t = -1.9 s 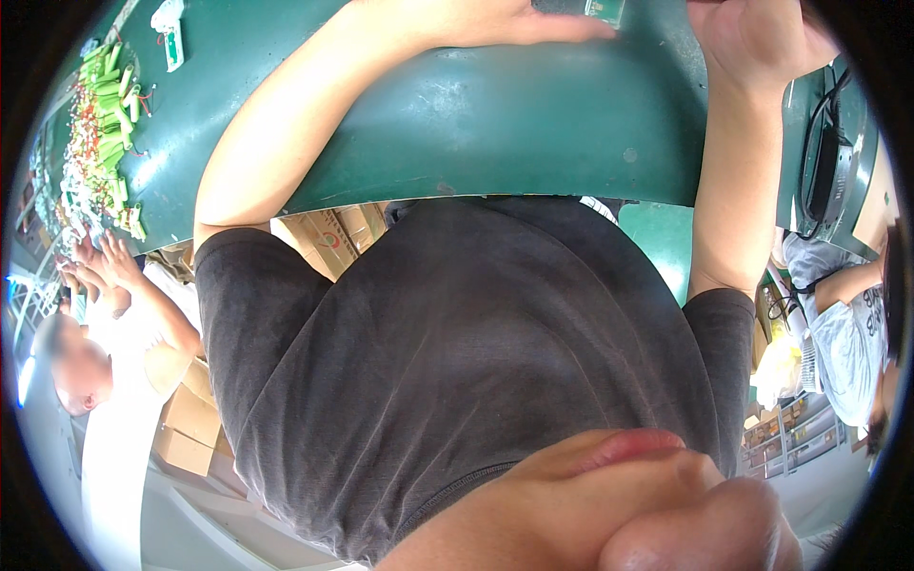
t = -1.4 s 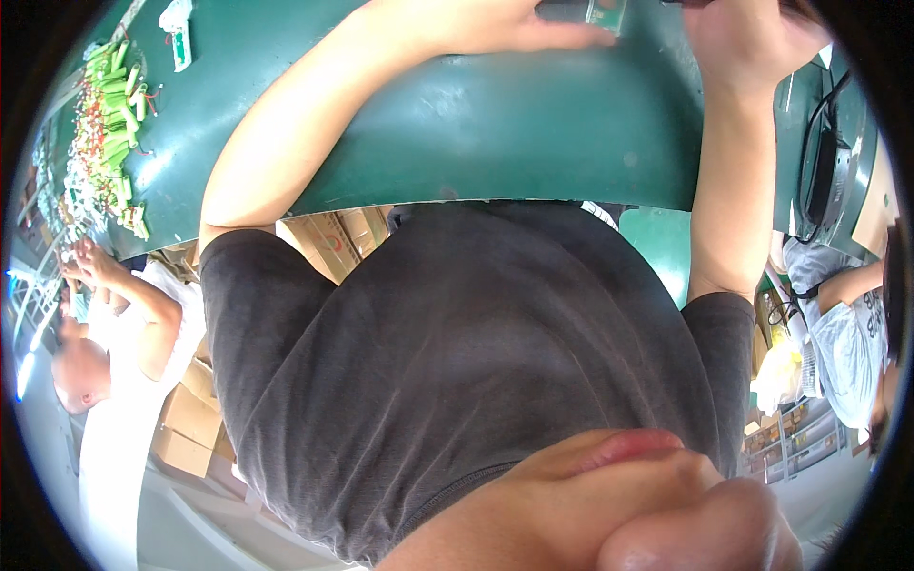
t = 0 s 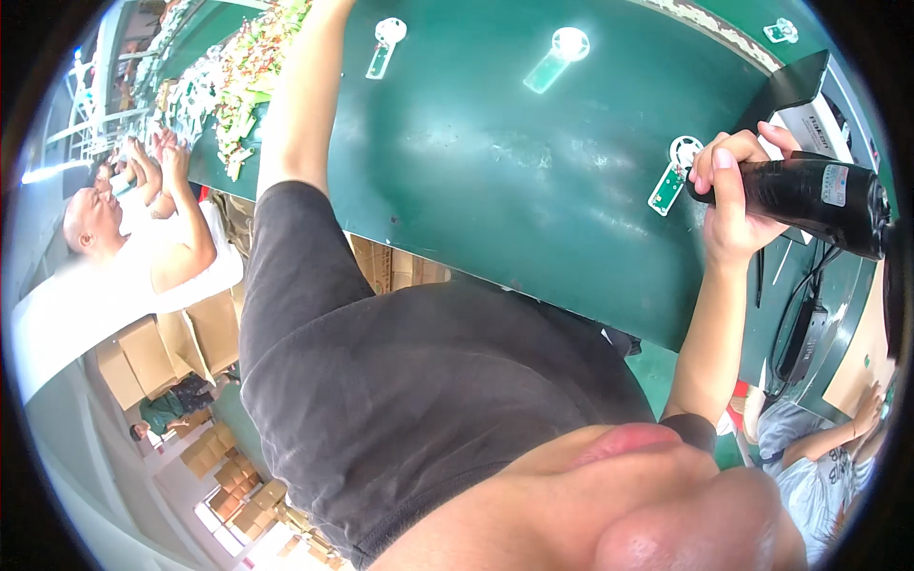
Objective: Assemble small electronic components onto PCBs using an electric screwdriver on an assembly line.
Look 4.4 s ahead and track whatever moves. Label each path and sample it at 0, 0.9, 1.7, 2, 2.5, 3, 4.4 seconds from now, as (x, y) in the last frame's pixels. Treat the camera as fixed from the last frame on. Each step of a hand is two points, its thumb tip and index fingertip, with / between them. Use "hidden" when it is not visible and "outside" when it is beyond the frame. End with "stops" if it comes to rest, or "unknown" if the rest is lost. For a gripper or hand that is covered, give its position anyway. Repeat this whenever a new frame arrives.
black electric screwdriver: (793, 194) (870, 353) (865, 316) (864, 315) (860, 297) (871, 289) (859, 322)
left hand: outside (479, 13)/(469, 7) outside outside (469, 78)/(463, 62) (357, 38)/(360, 32) (265, 9)/(257, 15)

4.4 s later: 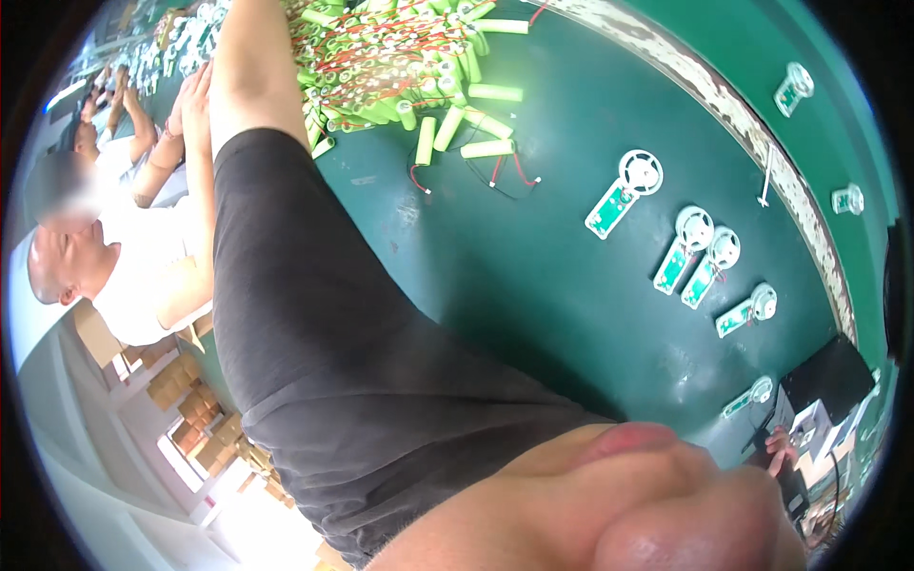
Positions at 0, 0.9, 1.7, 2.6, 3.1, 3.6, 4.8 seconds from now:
black electric screwdriver: (790, 485) (781, 455) (777, 461) (776, 460) (780, 459) hidden (803, 444)
left hand: outside (615, 298)/(636, 313) (680, 49)/(667, 32) (771, 56)/(752, 36) (786, 330)/(797, 292) (729, 397)/(757, 386) (731, 399)/(751, 387)
right hand: (777, 458)/(783, 449) (779, 421)/(787, 423) (780, 432)/(788, 435) (779, 426)/(794, 425) (785, 441)/(802, 447) (829, 460)/(844, 470) (793, 406)/(818, 418)

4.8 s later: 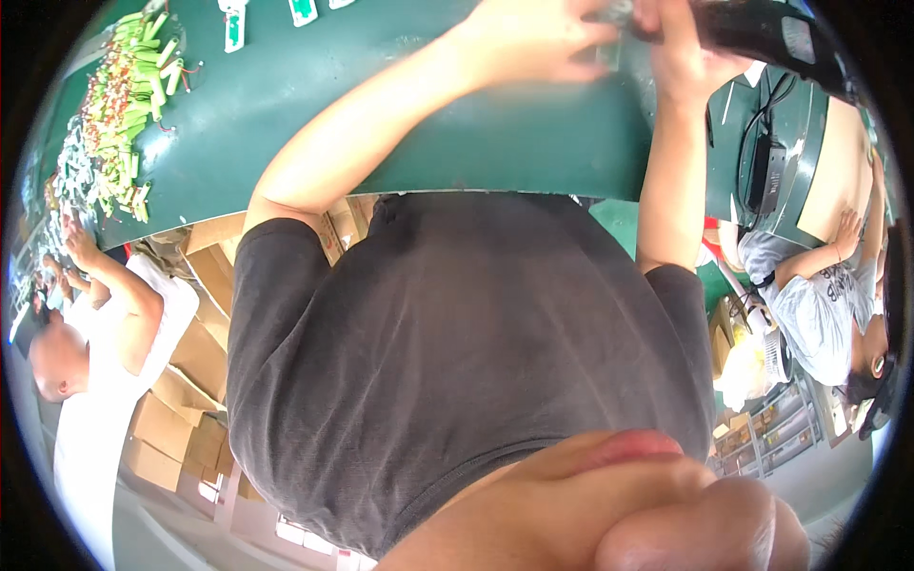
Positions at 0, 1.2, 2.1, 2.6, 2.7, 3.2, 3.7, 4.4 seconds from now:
black electric screwdriver: (757, 34) (778, 53) (731, 16) (831, 94) (829, 71) (773, 64) (729, 24) (731, 16)
white fan housing with green PCB: hidden hidden hidden outside outside (542, 10) (593, 21) (592, 26)

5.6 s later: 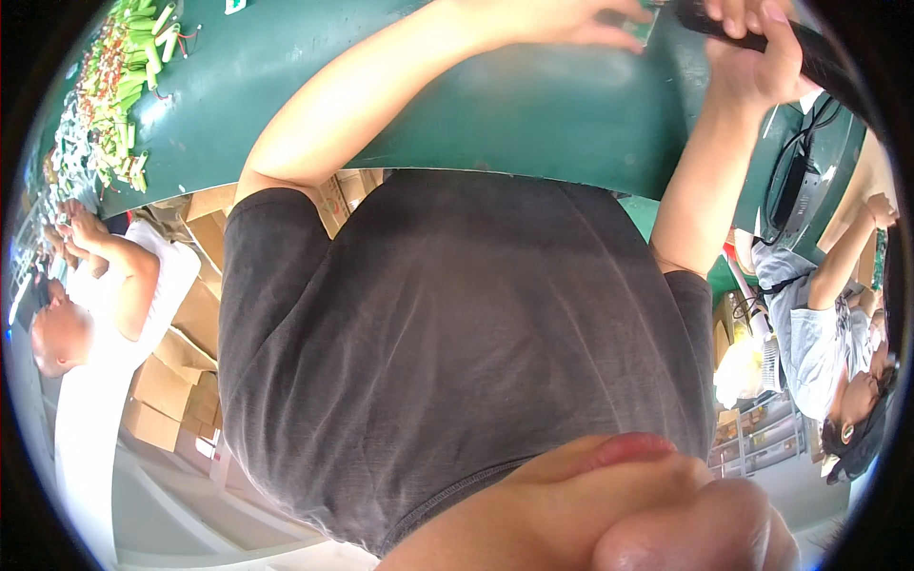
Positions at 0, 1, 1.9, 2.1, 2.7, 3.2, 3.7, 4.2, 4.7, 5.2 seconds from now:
black electric screwdriver: (785, 46) (813, 102) (848, 130) (828, 97) (778, 32) (777, 46) hidden (851, 131) (803, 64) (807, 81)
white fan housing with green PCB: (643, 23) (637, 23) (631, 20) (638, 24) (641, 15) outside hidden hidden hidden hidden

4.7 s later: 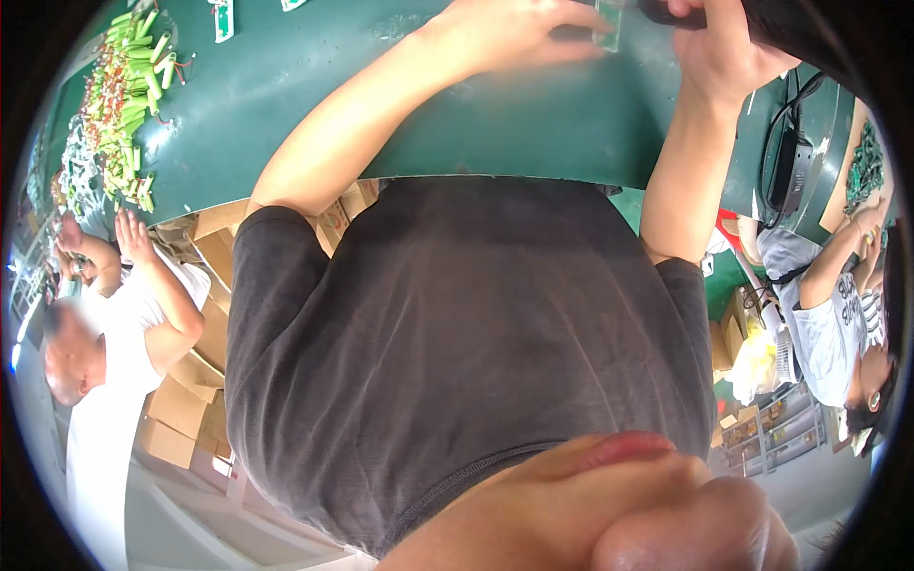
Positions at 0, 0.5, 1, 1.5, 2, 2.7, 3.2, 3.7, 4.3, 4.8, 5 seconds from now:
black electric screwdriver: (764, 20) (774, 39) (860, 199) hidden (794, 52) (769, 4) (778, 42) (770, 67) (772, 45) (660, 2) (654, 0)

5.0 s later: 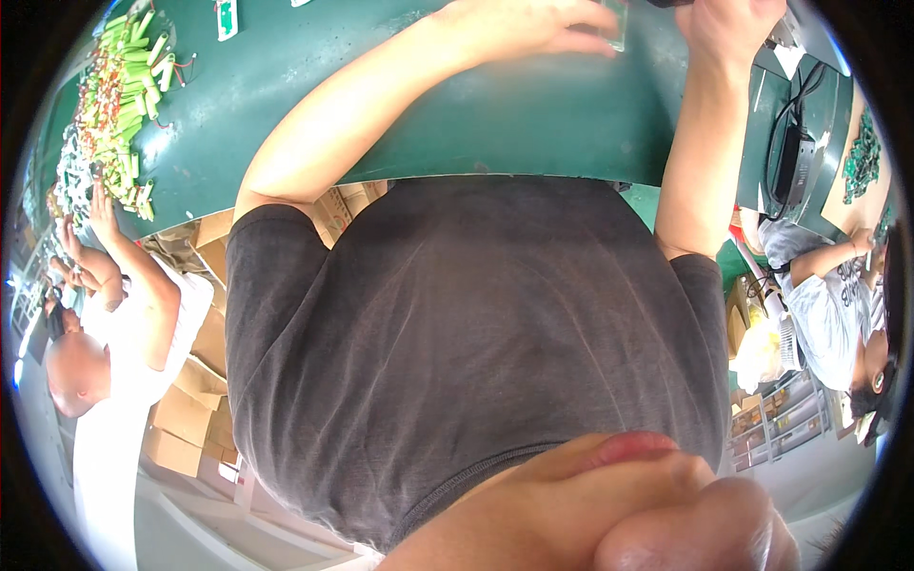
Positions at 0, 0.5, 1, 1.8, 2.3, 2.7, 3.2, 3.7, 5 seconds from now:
black electric screwdriver: (671, 3) (775, 55) (777, 82) (774, 83) hidden (844, 106) hidden hidden (763, 11)
white fan housing with green PCB: hidden hidden hidden hidden outside (623, 2) (623, 4) (616, 4) (620, 15)

